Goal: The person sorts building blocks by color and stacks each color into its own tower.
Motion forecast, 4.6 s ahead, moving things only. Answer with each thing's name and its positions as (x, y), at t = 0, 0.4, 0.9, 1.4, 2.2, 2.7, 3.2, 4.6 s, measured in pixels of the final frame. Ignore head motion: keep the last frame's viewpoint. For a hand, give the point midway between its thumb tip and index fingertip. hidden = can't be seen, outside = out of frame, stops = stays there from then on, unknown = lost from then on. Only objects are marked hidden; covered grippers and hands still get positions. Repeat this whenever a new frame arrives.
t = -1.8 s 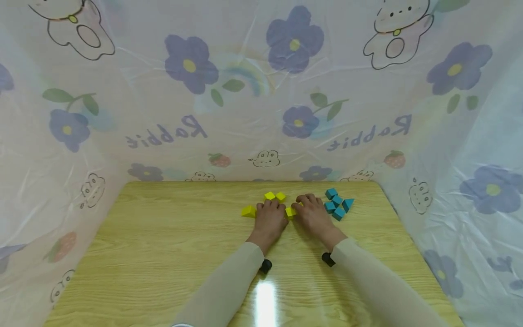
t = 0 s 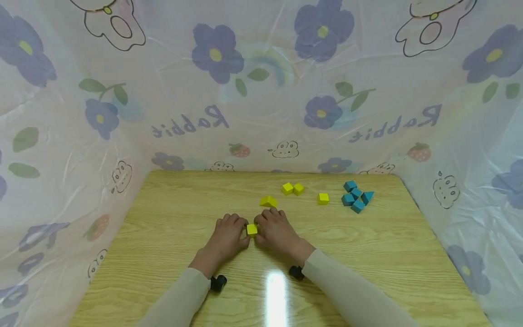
right hand: (257, 231) (260, 234) (261, 234) (261, 234) (270, 227) (301, 212) (328, 199) (322, 202)

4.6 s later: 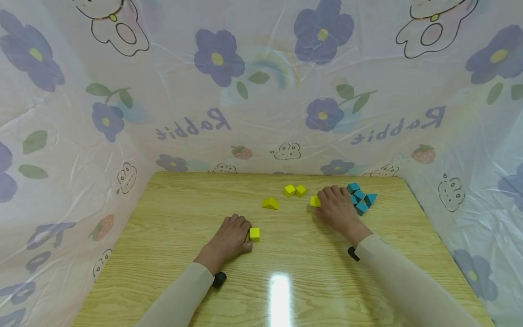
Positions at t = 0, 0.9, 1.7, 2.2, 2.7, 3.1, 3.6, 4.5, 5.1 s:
yellow cube: (315, 202) (284, 218) (265, 233) stops
right hand: (324, 204) (293, 220) (274, 234) (273, 234) (272, 234) (281, 212) (299, 194) (295, 189) (293, 196)

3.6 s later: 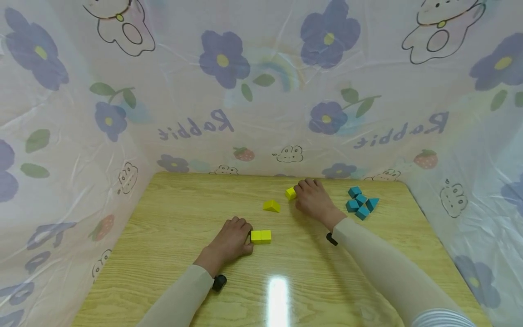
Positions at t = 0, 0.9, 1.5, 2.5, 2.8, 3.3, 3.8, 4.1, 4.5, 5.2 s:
yellow cube: (291, 193) (289, 194) (287, 197) (273, 210) (264, 220) (257, 231) stops
right hand: (301, 197) (297, 192) (295, 199) (282, 211) (271, 222) (263, 231) (262, 233) (263, 234) (263, 234) (285, 204)

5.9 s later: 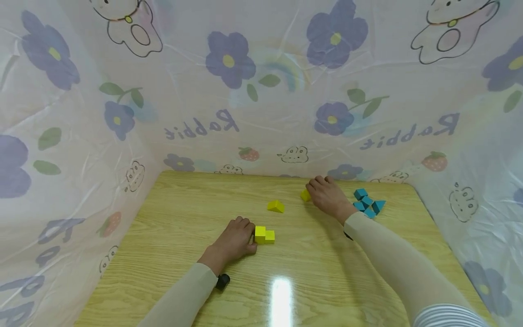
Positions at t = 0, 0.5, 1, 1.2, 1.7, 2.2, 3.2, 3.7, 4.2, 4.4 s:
yellow cube: (306, 195) (305, 196) (305, 197) (304, 199) (302, 202) (295, 209) (275, 230) (271, 232) stops
right hand: (314, 192) (314, 193) (313, 198) (312, 200) (311, 203) (305, 210) (282, 231) (279, 233) stops

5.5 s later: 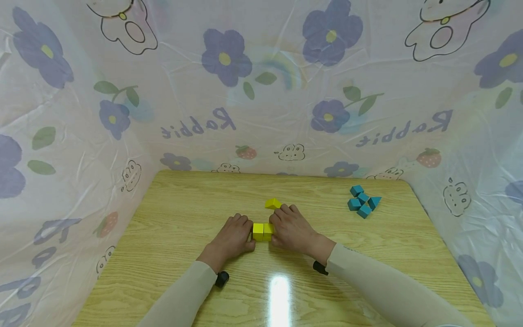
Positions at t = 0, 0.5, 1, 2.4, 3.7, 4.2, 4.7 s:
yellow triangular block: (273, 203) (273, 203) (273, 203) (273, 204) (269, 212) (263, 222) (262, 225)
right hand: (275, 231) (275, 231) (284, 205) (282, 204) (279, 213) (273, 223) (270, 227)

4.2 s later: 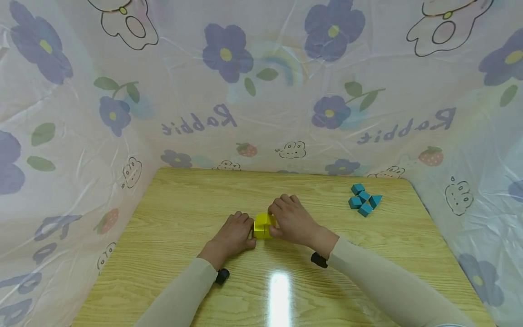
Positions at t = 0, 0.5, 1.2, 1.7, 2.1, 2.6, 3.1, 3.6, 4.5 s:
left hand: (254, 237) (254, 237) (254, 237) (254, 237) (254, 237) (255, 237) (254, 238) (253, 236) (289, 208)

